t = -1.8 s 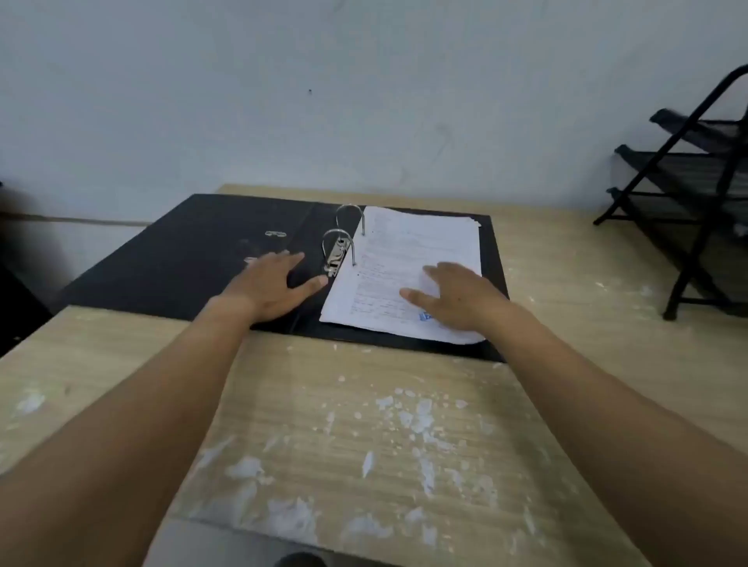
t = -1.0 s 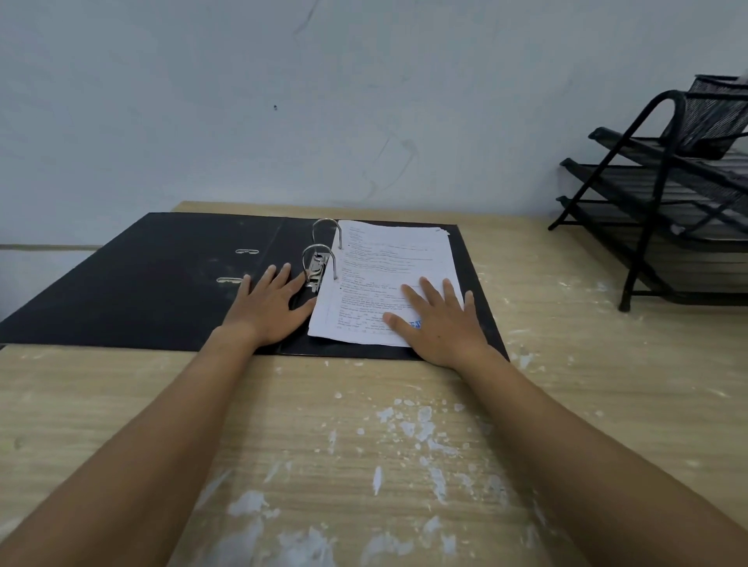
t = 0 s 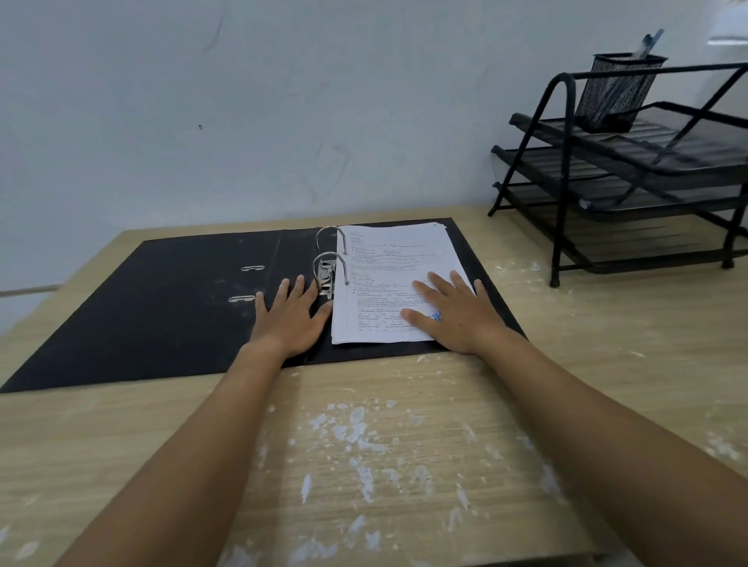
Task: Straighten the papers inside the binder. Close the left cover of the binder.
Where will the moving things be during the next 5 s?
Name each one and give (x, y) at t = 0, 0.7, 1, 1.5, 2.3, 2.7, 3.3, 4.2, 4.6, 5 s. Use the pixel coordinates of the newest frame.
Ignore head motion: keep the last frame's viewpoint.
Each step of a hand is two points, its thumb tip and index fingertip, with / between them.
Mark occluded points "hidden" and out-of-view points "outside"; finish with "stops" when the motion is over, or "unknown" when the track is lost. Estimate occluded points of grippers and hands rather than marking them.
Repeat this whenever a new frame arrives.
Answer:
black lever arch binder with papers: (299, 292) (303, 294) (316, 292) (355, 282) (340, 287) (340, 287) (316, 290) (316, 290) (317, 287) (325, 282)
left hand: (327, 301)/(314, 278) (317, 282)/(321, 280) (334, 281)/(337, 282) (366, 270)/(370, 275) (313, 299)/(282, 277) (201, 333)/(163, 315) (158, 343)/(123, 337) (100, 289)/(90, 277) (110, 253)/(105, 234) (123, 215)/(120, 194)
right hand: (405, 311)/(415, 279) (407, 309)/(413, 278) (423, 311)/(428, 279) (451, 301)/(461, 270) (388, 284)/(405, 249) (267, 332)/(284, 279) (240, 361)/(261, 309) (270, 334)/(241, 288) (277, 332)/(245, 279) (282, 330)/(254, 268)

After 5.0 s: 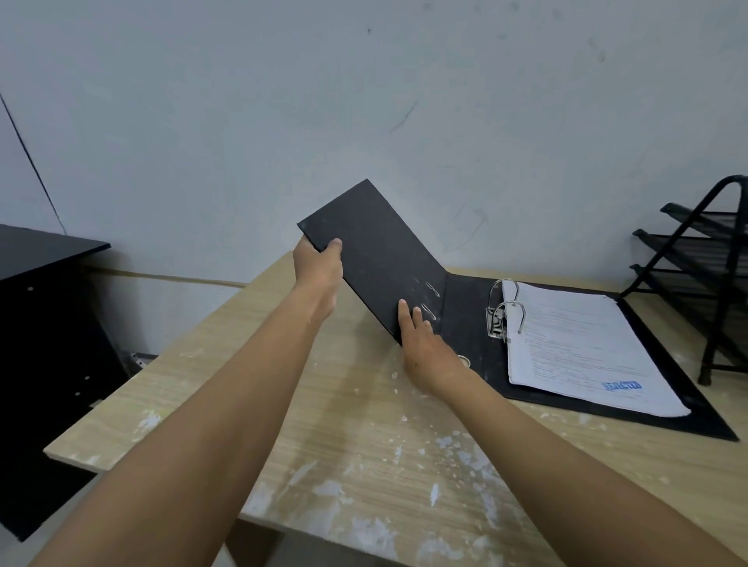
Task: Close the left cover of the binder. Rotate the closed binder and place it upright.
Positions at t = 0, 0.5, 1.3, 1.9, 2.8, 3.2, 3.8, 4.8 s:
black lever arch binder with papers: (473, 323) (487, 321) (512, 324) (541, 315) (587, 299) (578, 301) (570, 322) (568, 332)
left hand: (338, 244)/(343, 229) (389, 211)/(400, 196) (473, 227)/(494, 203) (507, 273)/(510, 233) (582, 307)/(592, 270) (532, 329)/(545, 291) (479, 343)/(521, 307) (456, 351)/(500, 318)
right hand: (417, 355)/(405, 299) (438, 346)/(431, 302) (447, 347)/(455, 307) (563, 368)/(587, 308) (654, 287)/(629, 264) (642, 288)/(615, 270) (644, 343)/(604, 301) (659, 394)/(609, 333)

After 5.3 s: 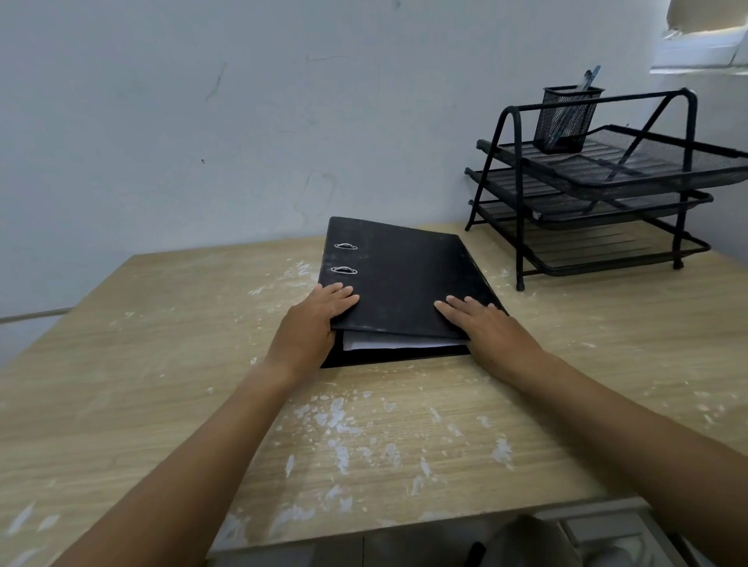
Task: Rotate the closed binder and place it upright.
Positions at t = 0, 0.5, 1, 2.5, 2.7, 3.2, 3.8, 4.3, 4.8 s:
black lever arch binder with papers: (403, 286) (400, 287) (396, 286) (393, 286) (380, 286) (365, 285) (368, 286) (360, 291) (354, 287)
left hand: (318, 322)/(351, 287) (320, 320)/(351, 282) (354, 302)/(342, 276) (358, 267)/(354, 256) (353, 273)/(347, 263) (347, 278)/(339, 270) (349, 281)/(340, 270) (313, 333)/(317, 276) (317, 335)/(308, 269)
right hand: (484, 331)/(438, 290) (439, 340)/(437, 294) (403, 337)/(416, 291) (449, 319)/(406, 284) (466, 305)/(416, 275) (466, 288)/(419, 266) (405, 289)/(405, 264) (359, 347)/(376, 292) (369, 344)/(372, 278)

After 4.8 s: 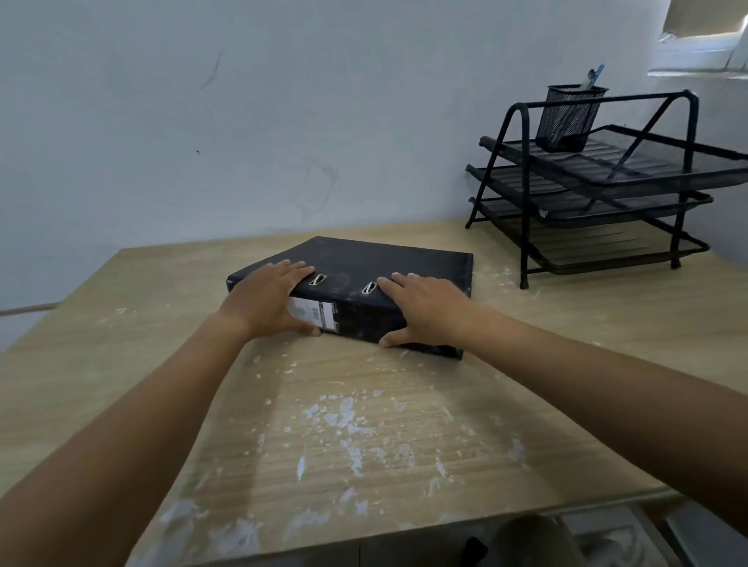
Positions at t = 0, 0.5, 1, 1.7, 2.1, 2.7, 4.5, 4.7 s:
black lever arch binder with papers: (360, 284) (365, 282) (373, 285) (380, 282) (377, 268) (311, 212) (126, 214) (62, 202)
left hand: (322, 333)/(311, 265) (349, 337)/(327, 276) (360, 344)/(349, 272) (376, 342)/(368, 274) (361, 335)/(342, 261) (323, 282)/(267, 237) (201, 286)/(126, 253) (139, 270)/(70, 240)
right hand: (377, 342)/(378, 275) (420, 329)/(397, 268) (423, 301)/(431, 266) (477, 287)/(474, 276) (466, 243)/(467, 239) (334, 109)/(412, 54) (37, 187)/(124, 116) outside/(58, 107)

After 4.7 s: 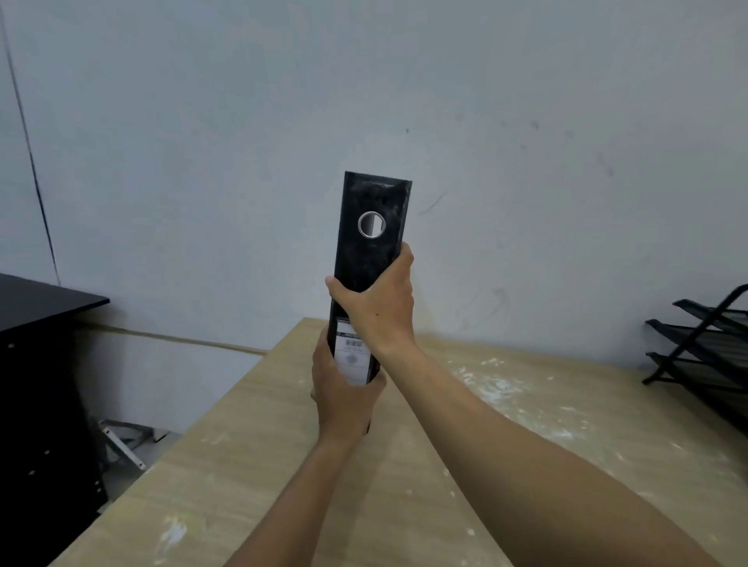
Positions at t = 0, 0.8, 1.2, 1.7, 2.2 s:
black lever arch binder with papers: (363, 299) (312, 284) (316, 282) (309, 285) (308, 285)
left hand: (388, 362)/(346, 324) (331, 343)/(293, 300) (337, 336)/(303, 295) (335, 339)/(295, 301) (327, 329)/(291, 298)
right hand: (329, 276)/(391, 238) (280, 265)/(339, 235) (284, 263)/(344, 238) (277, 272)/(335, 246) (292, 269)/(330, 250)

